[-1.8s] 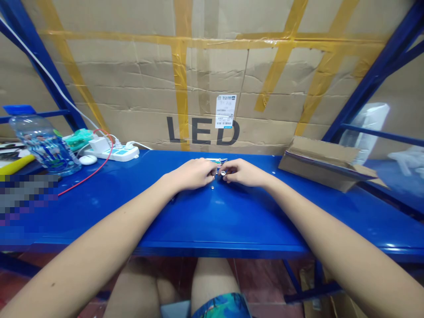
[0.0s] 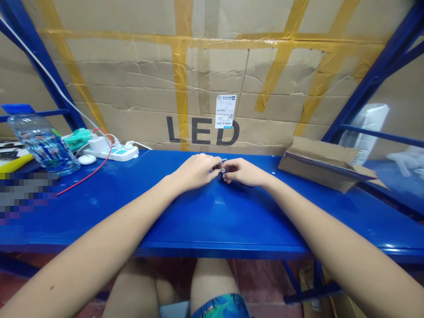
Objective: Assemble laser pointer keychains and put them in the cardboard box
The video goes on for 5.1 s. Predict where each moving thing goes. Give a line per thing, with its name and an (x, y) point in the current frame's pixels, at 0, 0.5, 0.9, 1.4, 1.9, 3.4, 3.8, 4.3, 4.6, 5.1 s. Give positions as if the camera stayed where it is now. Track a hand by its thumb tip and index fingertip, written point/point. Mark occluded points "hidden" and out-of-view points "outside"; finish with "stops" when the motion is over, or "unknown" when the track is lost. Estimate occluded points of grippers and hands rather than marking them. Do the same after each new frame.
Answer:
purple laser pointer: (223, 173) (222, 175) (218, 170) (198, 145) (199, 142) (212, 162) (214, 162) stops
left hand: (218, 171)/(219, 173) (219, 169)/(222, 170) (219, 173)/(221, 171) (204, 148)/(205, 148) (203, 144)/(203, 142) (217, 163)/(216, 163) (217, 162)/(214, 166) (216, 159)/(214, 167) (218, 165)/(215, 166) (217, 159)/(216, 169)
right hand: (226, 177)/(220, 175) (224, 178)/(219, 176) (219, 178)/(215, 175) (210, 172)/(209, 168) (212, 166)/(211, 168) (218, 159)/(222, 163) (217, 160)/(222, 164) (218, 160)/(223, 163) stops

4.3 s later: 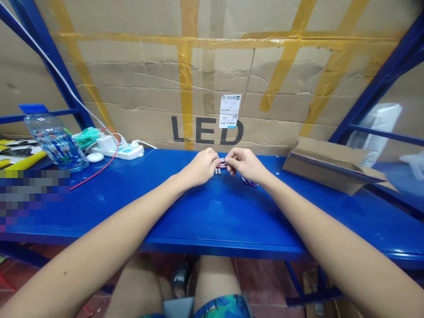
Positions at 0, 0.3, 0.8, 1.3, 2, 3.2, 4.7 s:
left hand: (219, 158)/(218, 167) (222, 164)/(218, 166) (221, 159)/(220, 168) (221, 162)/(221, 164) (219, 164)/(221, 165) (222, 162)/(222, 164) (221, 160)/(223, 160)
right hand: (222, 159)/(226, 162) (223, 160)/(227, 163) (225, 159)/(227, 161) (222, 157)/(228, 161) (221, 158)/(232, 163) (220, 156)/(230, 161) (232, 180)/(233, 181)

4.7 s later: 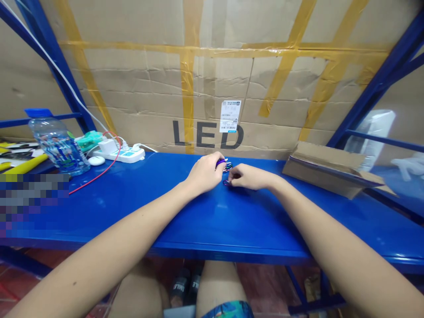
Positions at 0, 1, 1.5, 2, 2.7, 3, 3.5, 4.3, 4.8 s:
left hand: (223, 164)/(225, 164) (224, 165)/(222, 165) (221, 166)/(222, 167) (214, 157)/(215, 158) (228, 168)/(225, 168) (204, 133)/(222, 148) (195, 131)/(220, 147) stops
right hand: (234, 184)/(234, 185) (230, 164)/(233, 165) (230, 165)/(232, 167) (232, 158)/(234, 161) (224, 172)/(224, 175) (224, 171)/(224, 175) (225, 171)/(223, 176) (226, 169)/(238, 172) (227, 168)/(240, 172)

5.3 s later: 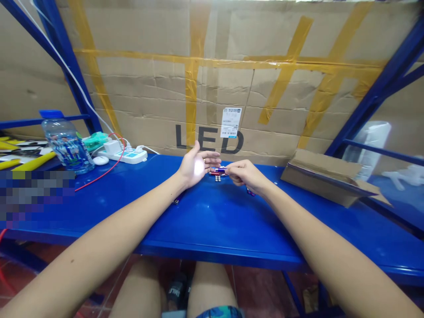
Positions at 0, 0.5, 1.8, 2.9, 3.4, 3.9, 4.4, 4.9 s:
purple laser pointer: (219, 172) (218, 173) (216, 164) stops
purple laser pointer: hidden hidden (181, 194) (181, 194) (181, 194) (184, 195) (216, 181) (247, 169)
left hand: (199, 138)/(220, 155) (199, 137)/(220, 155) (194, 157)/(193, 157) (193, 162)/(194, 163) (188, 180)/(188, 181) (187, 185)/(186, 185) (203, 188)/(198, 185) (221, 187)/(218, 180)
right hand: (226, 172)/(239, 176) (225, 173)/(238, 177) (221, 163)/(218, 164) (220, 158)/(219, 161) (188, 203)/(179, 195) (188, 200)/(185, 193) (197, 204)/(201, 205) (244, 173)/(246, 169)

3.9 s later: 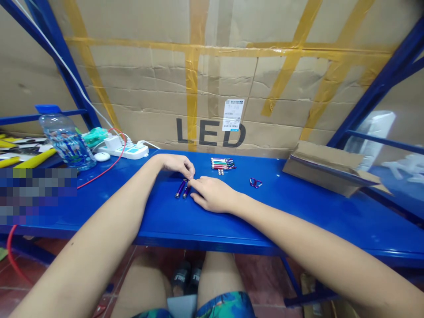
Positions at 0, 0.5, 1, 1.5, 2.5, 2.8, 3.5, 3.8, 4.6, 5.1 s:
purple laser pointer: (187, 189) (219, 175) (249, 162) (238, 164) (243, 164) (243, 165) (239, 172) (239, 173) (237, 173) (231, 172)
left hand: (190, 179)/(189, 180) (207, 182)/(201, 179) (225, 180)/(221, 174) (214, 170)/(218, 173) (212, 172)/(218, 175) (212, 172)/(220, 173) (211, 174)/(211, 176) (211, 176)/(209, 177) (217, 167)/(218, 170) (226, 165)/(227, 166)
right hand: (192, 194)/(189, 187) (202, 198)/(206, 198) (247, 166)/(249, 162) (237, 168)/(237, 167) (243, 165)/(244, 162) (242, 166)/(243, 164) (241, 173)/(240, 170) (240, 172)/(241, 169) (238, 176)/(238, 171) (235, 177)/(234, 173)

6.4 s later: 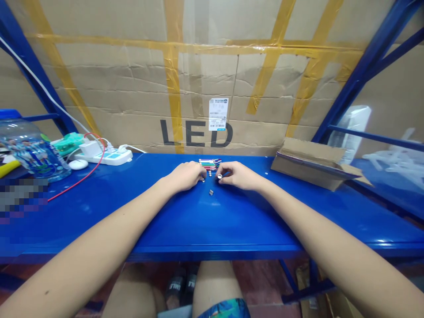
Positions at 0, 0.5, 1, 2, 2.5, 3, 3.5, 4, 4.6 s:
purple laser pointer: (219, 175) (219, 175) (218, 174) (218, 174) (212, 171) (202, 159) (213, 164) (215, 167) (216, 173)
small silver end cap: (211, 192) (211, 192) (211, 192) (211, 192) (211, 192) (214, 186) (222, 162) (220, 167) (220, 173)
left hand: (200, 177)/(204, 180) (215, 172)/(218, 173) (205, 174)/(208, 177) (214, 173)/(217, 172) (213, 170)/(212, 171) (207, 162)/(209, 161) (217, 169)/(218, 167) (220, 172)/(217, 171) (216, 171)/(218, 178)
right hand: (220, 181)/(218, 178) (220, 179)/(218, 177) (220, 179)/(218, 176) (219, 180)/(218, 177) (216, 180)/(217, 179) (214, 182)/(217, 185) (221, 161)/(224, 161) (223, 167)/(221, 169) (219, 173)/(223, 180)

